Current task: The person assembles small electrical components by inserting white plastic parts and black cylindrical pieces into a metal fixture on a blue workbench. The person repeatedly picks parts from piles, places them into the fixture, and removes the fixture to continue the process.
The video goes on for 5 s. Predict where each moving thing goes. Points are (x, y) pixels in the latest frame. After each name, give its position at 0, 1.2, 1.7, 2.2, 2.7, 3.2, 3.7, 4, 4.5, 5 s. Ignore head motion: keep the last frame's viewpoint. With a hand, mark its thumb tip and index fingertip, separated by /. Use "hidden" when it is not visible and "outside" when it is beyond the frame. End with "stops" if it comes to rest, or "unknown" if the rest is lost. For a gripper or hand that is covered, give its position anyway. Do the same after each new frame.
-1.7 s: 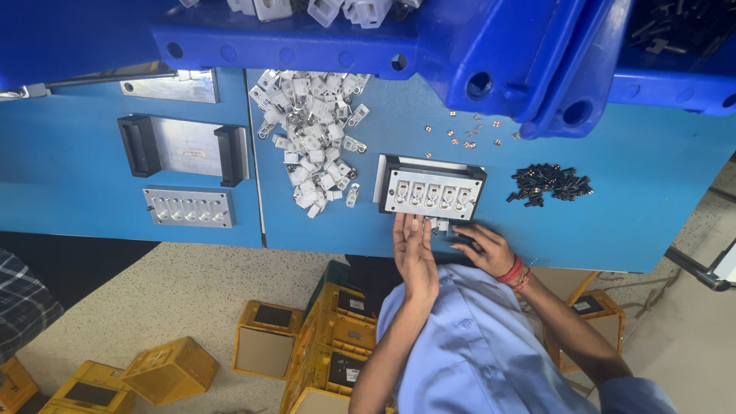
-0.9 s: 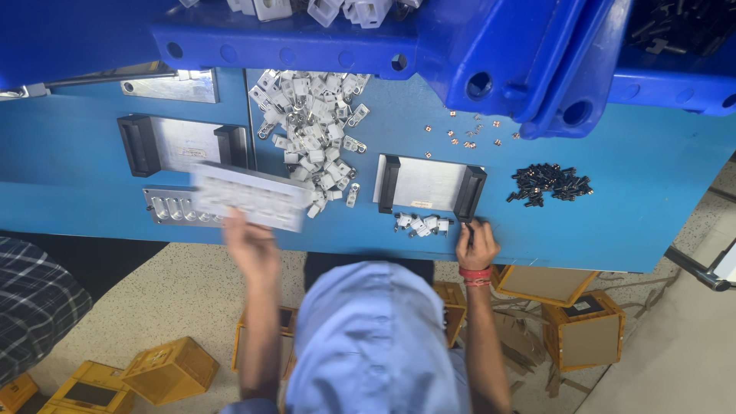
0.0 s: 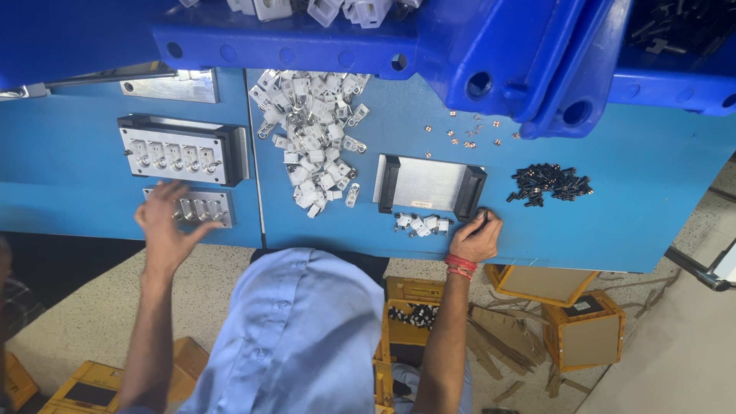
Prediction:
metal five-slot fixture plate: (190, 208) (433, 194) stops
white plastic part with black pin: (443, 225) hidden (460, 233) (464, 197) (464, 197) (464, 197) (464, 197) (464, 197) (464, 197) hidden
white plastic part with black pin: (404, 221) hidden hidden (396, 223) (396, 233) (405, 190) stops
white plastic part with black pin: (431, 222) (431, 222) (431, 222) (431, 222) (439, 232) (448, 194) stops
white plastic part with black pin: (422, 231) (422, 231) (422, 231) (422, 231) (422, 231) (422, 231) (422, 231) (421, 230) (443, 234) (434, 193)
white plastic part with black pin: (416, 223) (416, 223) (416, 223) (416, 223) (416, 223) (416, 223) (416, 223) (416, 223) (414, 211) (412, 196)
left hand: (217, 223)/(180, 189) (453, 228)/(454, 172) (415, 225)/(415, 205) (379, 235)/(397, 218) (395, 241)/(394, 222) (407, 201)/(401, 177) (405, 202)/(403, 179) (404, 201)/(402, 177) (406, 232)/(418, 214) (413, 210)/(409, 188)
right hand: (483, 213)/(483, 215) (453, 244)/(460, 225) (458, 240)/(469, 225) (456, 225)/(467, 215) (436, 237)/(443, 226) (447, 204)/(456, 187) (422, 237)/(438, 225) (413, 236)/(432, 225) (437, 247)/(450, 223) (429, 205)/(437, 184)

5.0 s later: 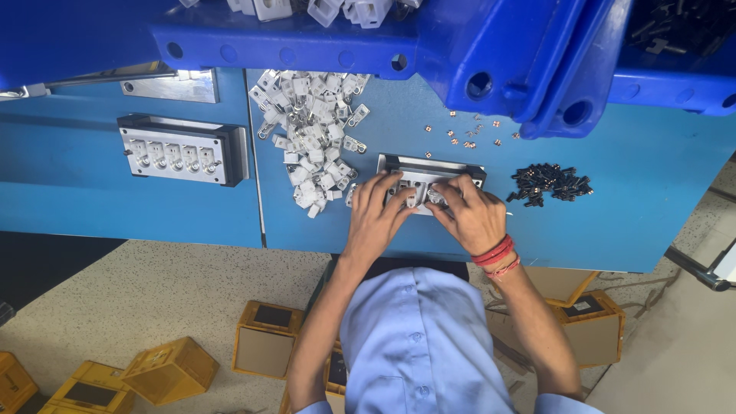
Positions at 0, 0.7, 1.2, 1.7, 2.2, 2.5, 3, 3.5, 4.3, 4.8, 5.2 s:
metal five-slot fixture plate: (430, 194) (430, 194) (428, 214) (127, 191) (106, 166) stops
white plastic part with black pin: (449, 197) (449, 197) (441, 221) hidden hidden hidden hidden hidden hidden hidden hidden
white plastic part with black pin: (435, 194) (433, 196) (425, 214) hidden hidden hidden hidden hidden hidden hidden hidden
white plastic housing: hidden hidden hidden hidden hidden hidden hidden (364, 242) (391, 255) (409, 263) (404, 242)
black cylindrical pin: hidden hidden hidden hidden hidden hidden hidden (476, 238) (421, 249) (418, 270) (404, 247)
left hand: (414, 212)/(409, 189) (405, 248)/(404, 226) (420, 240)/(418, 225) (131, 204)/(128, 191) (128, 199)/(154, 206) (355, 217)/(323, 185) (368, 207)/(358, 189) (379, 248)/(360, 237) (395, 259)/(400, 244) (411, 266)/(419, 250) (395, 247)/(411, 231)
right hand: (429, 206)/(438, 185) (441, 213)/(462, 185) (478, 224)/(484, 224) (477, 221)/(482, 222) (481, 219)/(484, 220) (481, 218)/(484, 219) (509, 208)/(521, 198) (478, 242)/(478, 240) (421, 273)/(419, 264) (425, 307)/(428, 295) (583, 208)/(576, 203)

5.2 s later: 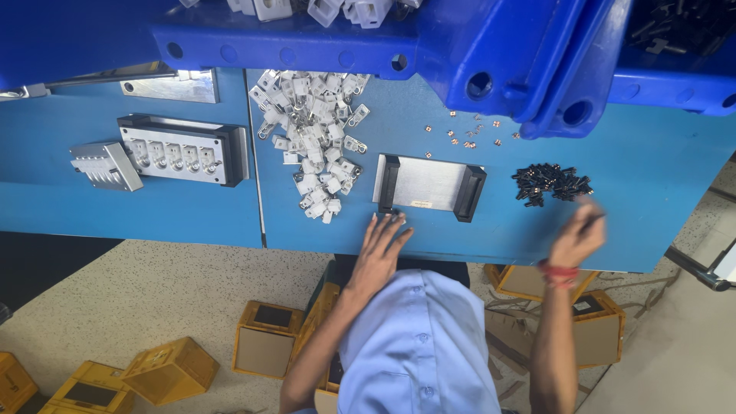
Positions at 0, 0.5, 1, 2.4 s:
white plastic housing: (404, 242) (398, 217) stops
black cylindrical pin: (404, 247) (387, 219) stops
pile of black pins: (550, 184) (544, 183) (517, 192) (516, 191)
left hand: (395, 247)/(411, 230) (354, 197)/(352, 180) (360, 160)/(357, 140) (391, 266)/(399, 256)
right hand: (583, 206)/(577, 202) (574, 186)/(567, 179) (513, 230)/(512, 218) (399, 273)/(407, 263)

